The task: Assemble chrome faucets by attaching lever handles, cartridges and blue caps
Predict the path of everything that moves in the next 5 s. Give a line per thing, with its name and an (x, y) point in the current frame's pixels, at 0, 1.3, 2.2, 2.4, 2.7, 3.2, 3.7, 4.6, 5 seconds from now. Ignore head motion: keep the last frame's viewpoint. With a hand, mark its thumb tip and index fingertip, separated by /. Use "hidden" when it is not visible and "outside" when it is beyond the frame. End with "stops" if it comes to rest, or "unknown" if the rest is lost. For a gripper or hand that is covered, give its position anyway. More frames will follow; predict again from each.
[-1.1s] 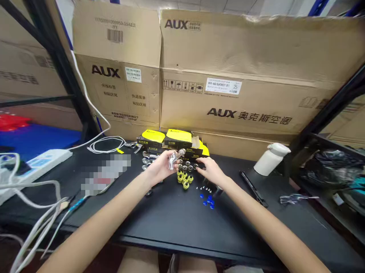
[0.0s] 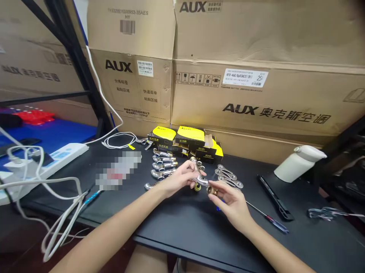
chrome faucet body: (199, 177) (204, 181) (206, 174) (205, 172) (204, 173) (208, 175) (210, 175) (208, 172) (199, 163)
brass nozzle fitting: (212, 190) (216, 193) (213, 191) (215, 190) (215, 191) hidden hidden (219, 190) (193, 184)
left hand: (201, 175)/(194, 171) (207, 183)/(209, 182) (209, 184)/(208, 169) (208, 180)/(207, 170) (209, 183)/(208, 171) (212, 186)/(211, 172) (213, 187)/(211, 172) (210, 186)/(209, 168) (199, 168)/(200, 161)
right hand: (211, 197)/(208, 185) (216, 199)/(211, 190) (213, 196)/(208, 188) (214, 196)/(210, 187) (216, 197)/(209, 190) (215, 194)/(210, 194) (214, 189)/(214, 200) (212, 197)/(211, 188) (228, 183)/(223, 171)

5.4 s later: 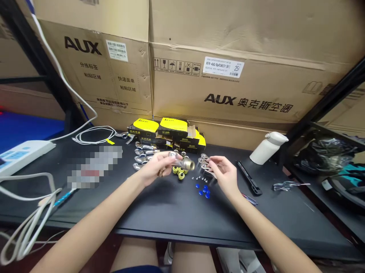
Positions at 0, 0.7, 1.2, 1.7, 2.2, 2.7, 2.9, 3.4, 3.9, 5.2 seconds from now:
chrome faucet body: (180, 161) (173, 204) (168, 196) stops
brass nozzle fitting: (160, 173) hidden hidden hidden (164, 180) stops
yellow valve cartridge: hidden (182, 176) (182, 176) (181, 175) (184, 168) (179, 165) (179, 163) (182, 164) (183, 164) (178, 162)
left hand: (178, 162)/(182, 163) (178, 198)/(177, 194) (177, 190)/(177, 185) (183, 180)/(183, 175) (185, 171)/(184, 167) (180, 158)/(184, 157) (180, 159)/(184, 156) (183, 162)/(186, 158) (183, 162)/(188, 158) (181, 159)/(179, 157)
right hand: (210, 162)/(210, 160) (214, 160)/(212, 159) (219, 157)/(217, 156) (217, 159)/(215, 158) (215, 159)/(213, 159) (214, 182)/(217, 177) (215, 182)/(217, 180) (215, 177)/(215, 177) (207, 180)/(202, 179) (217, 181)/(216, 178)

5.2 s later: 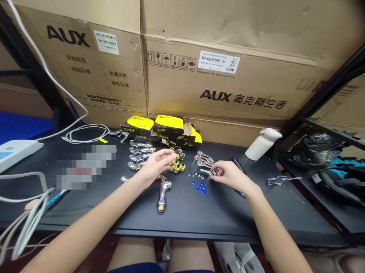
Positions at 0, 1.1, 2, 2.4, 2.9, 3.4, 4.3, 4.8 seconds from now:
yellow valve cartridge: (173, 159) (168, 155) (184, 174) (181, 174) (172, 168) (171, 168) (178, 175) hidden
chrome lever handle: (204, 155) (200, 156) (191, 162) (185, 168) (181, 160) (179, 162) (183, 170) (183, 171)
chrome lever handle: (209, 172) (208, 165) stops
small silver screw: hidden hidden hidden hidden (202, 176) (203, 176) (192, 168) (190, 173)
left hand: (176, 157)/(175, 154) (167, 150)/(169, 148) (187, 181)/(185, 172) (187, 182)/(182, 174) (186, 172)/(185, 167) (186, 172)/(186, 161) (189, 181)/(186, 184) (190, 182)/(192, 181)
right hand: (213, 177)/(212, 175) (195, 156)/(193, 156) (193, 171)/(190, 161) (190, 177)/(186, 164) (204, 171)/(204, 169) (203, 177)/(205, 179) (196, 171)/(192, 169) (194, 174)/(191, 174)

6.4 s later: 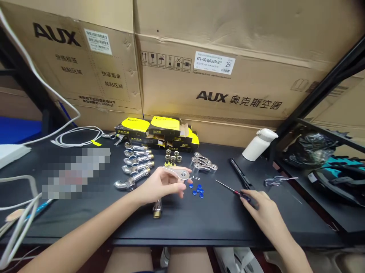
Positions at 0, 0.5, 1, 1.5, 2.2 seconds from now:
chrome lever handle: (178, 174) (176, 186) stops
purple-handled screwdriver: (242, 195) (253, 164) (213, 152) (206, 154) (210, 161)
small silver screw: (184, 174) (183, 188) (182, 188) (177, 180) (180, 182)
left hand: (187, 188)/(191, 178) (182, 212)/(193, 186) (182, 211)/(192, 191) (183, 210)/(193, 190) (185, 209)/(191, 196)
right hand: (243, 198)/(241, 192) (268, 156)/(268, 151) (228, 143)/(229, 133) (218, 149)/(220, 129) (226, 150)/(225, 147)

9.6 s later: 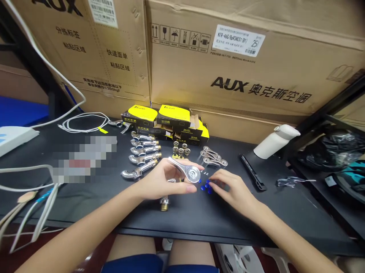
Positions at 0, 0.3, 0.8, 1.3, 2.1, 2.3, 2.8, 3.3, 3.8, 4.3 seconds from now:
chrome faucet body: (165, 202) (165, 202) (165, 202) (165, 202) (165, 202) (165, 202) (165, 202) (170, 201) (206, 182) (195, 173)
brass nozzle fitting: hidden hidden hidden hidden hidden hidden hidden hidden (179, 183) (176, 159)
yellow valve cartridge: hidden hidden hidden (184, 178) (183, 176) (183, 176) (189, 161) (201, 166) (208, 163) (200, 164)
chrome lever handle: (186, 171) (187, 176) (188, 177) (191, 171) (192, 168) (191, 168) (195, 146) (206, 156) (212, 152) (207, 154)
small silver screw: (193, 174) (193, 179) (194, 182) hidden hidden hidden hidden hidden hidden hidden
small blue cap: hidden hidden (200, 166) (198, 178) (199, 176) (199, 176) hidden hidden hidden hidden
left hand: (195, 190)/(204, 173) (194, 200)/(199, 179) (194, 204)/(201, 176) (194, 199)/(196, 175) (194, 195)/(197, 175) (193, 194)/(195, 175) (185, 163)/(186, 146) (169, 182)/(175, 183) (191, 183)/(193, 178) (193, 161)/(193, 162)
right hand: (212, 184)/(209, 183) (201, 183)/(199, 182) (204, 170)/(204, 170) (207, 181)/(201, 180) (209, 182)/(202, 180) (209, 186)/(200, 179) (207, 154)/(203, 150) (216, 158)/(211, 158) (221, 156)/(216, 156) (214, 166)/(212, 159)

